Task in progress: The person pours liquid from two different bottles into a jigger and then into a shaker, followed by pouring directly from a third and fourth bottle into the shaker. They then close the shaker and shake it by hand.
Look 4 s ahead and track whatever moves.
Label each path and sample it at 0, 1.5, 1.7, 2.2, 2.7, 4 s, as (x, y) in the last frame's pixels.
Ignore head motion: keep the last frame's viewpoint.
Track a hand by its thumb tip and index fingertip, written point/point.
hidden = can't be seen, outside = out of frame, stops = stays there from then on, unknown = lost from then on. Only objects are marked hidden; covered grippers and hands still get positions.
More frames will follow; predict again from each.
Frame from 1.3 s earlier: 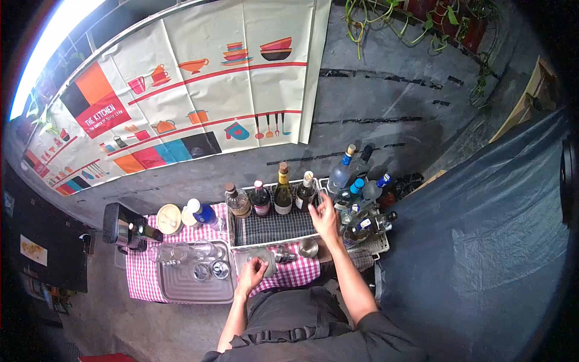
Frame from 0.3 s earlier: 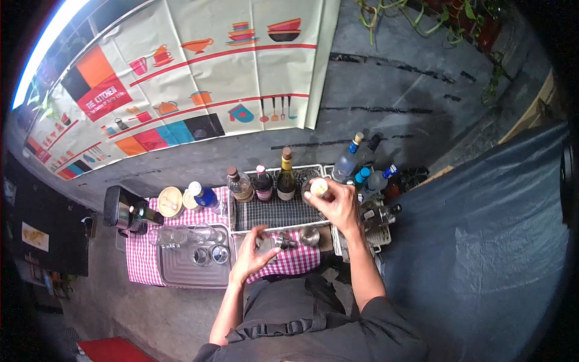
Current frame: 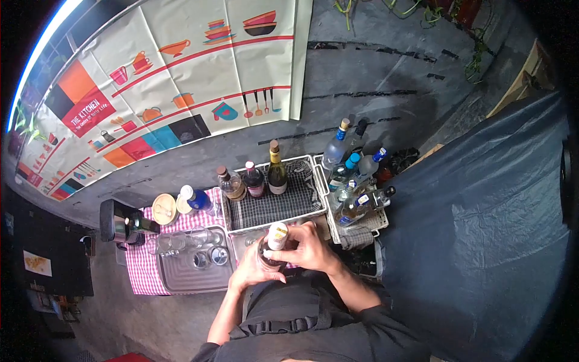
amber liquor bottle with white label: (271, 251) (255, 278) (257, 276) (250, 277) (249, 286) (250, 279)
small white bottle cap: (279, 232) (264, 265) (261, 260) (272, 223) (280, 216) hidden
left hand: (286, 283)/(278, 235) (256, 294)/(244, 272) (259, 292)/(244, 272) (262, 290)/(243, 271) (264, 293)/(241, 282) (266, 291)/(248, 274)
right hand: (269, 254)/(270, 238) (269, 276)/(264, 249) (258, 274)/(255, 248) (275, 229)/(272, 223) (280, 220)/(277, 208) (316, 240)/(322, 226)

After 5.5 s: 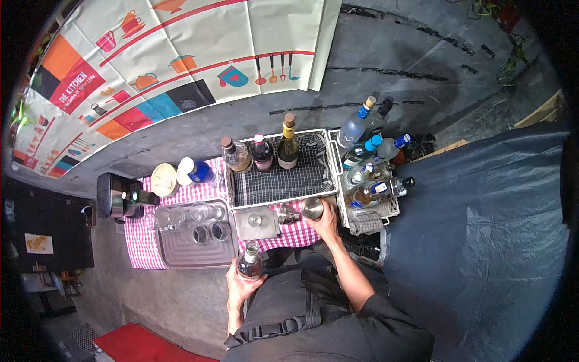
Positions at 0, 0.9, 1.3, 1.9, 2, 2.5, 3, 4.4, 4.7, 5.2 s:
amber liquor bottle with white label: (250, 262) (236, 271) (235, 268) (233, 266) (233, 266) (233, 264) (235, 265) (234, 265) (233, 263) (240, 262)
steel shaker cup: (312, 208) (311, 208) (311, 208) (311, 208) (311, 208) (311, 208) (311, 208) (297, 210) stops
steel shaker lid: (288, 214) (285, 218) (281, 217) (279, 217) (278, 216) (279, 215) (279, 215) (276, 217) (284, 215) (311, 180)
left hand: (266, 277)/(247, 259) (254, 283)/(233, 268) (252, 282)/(233, 266) (250, 281)/(232, 264) (250, 281)/(231, 264) (250, 279)/(232, 263) (252, 280)/(233, 263) (251, 280)/(232, 263) (252, 278)/(233, 261) (258, 275)/(238, 260)
right hand: (304, 219)/(320, 199) (291, 228)/(298, 213) (288, 227)/(294, 214) (277, 226)/(288, 221) (274, 227)/(287, 220) (300, 228)/(313, 225) (301, 221)/(320, 210) (276, 227)/(283, 224) (284, 230)/(291, 226) (318, 187)/(318, 177)

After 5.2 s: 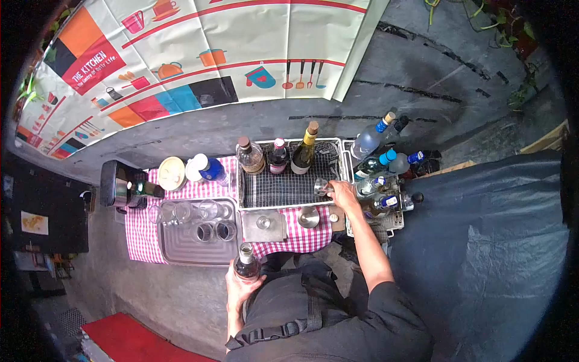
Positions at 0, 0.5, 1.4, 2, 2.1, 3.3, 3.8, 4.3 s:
amber liquor bottle with white label: (247, 264) (253, 265) (241, 269) (232, 265) (237, 262) (263, 248) stops
clear glass jigger: (263, 223) (263, 223) (263, 223) (269, 233) (272, 237) (305, 221) stops
left hand: (264, 278)/(245, 262) (274, 276)/(250, 258) (260, 282)/(239, 265) (244, 282)/(228, 262) (245, 279)/(230, 260) (264, 268)/(253, 245) (258, 268)/(250, 244) (257, 268)/(248, 244)
right hand: (328, 195)/(329, 185) (336, 202)/(334, 197) (273, 248)/(280, 226) (261, 241)/(267, 223) (266, 245)/(271, 224) (302, 233)/(300, 211) stops

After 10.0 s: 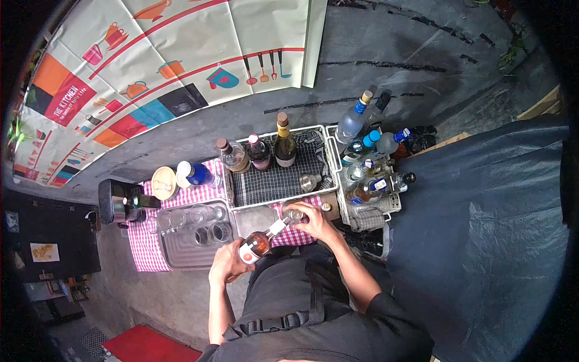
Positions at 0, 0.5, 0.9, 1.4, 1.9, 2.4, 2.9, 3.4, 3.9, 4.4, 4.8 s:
right hand: (293, 227)/(288, 208) (296, 226)/(288, 208) (293, 228)/(290, 207) (300, 221)/(296, 198) (301, 222)/(290, 202) (294, 225)/(291, 205) stops

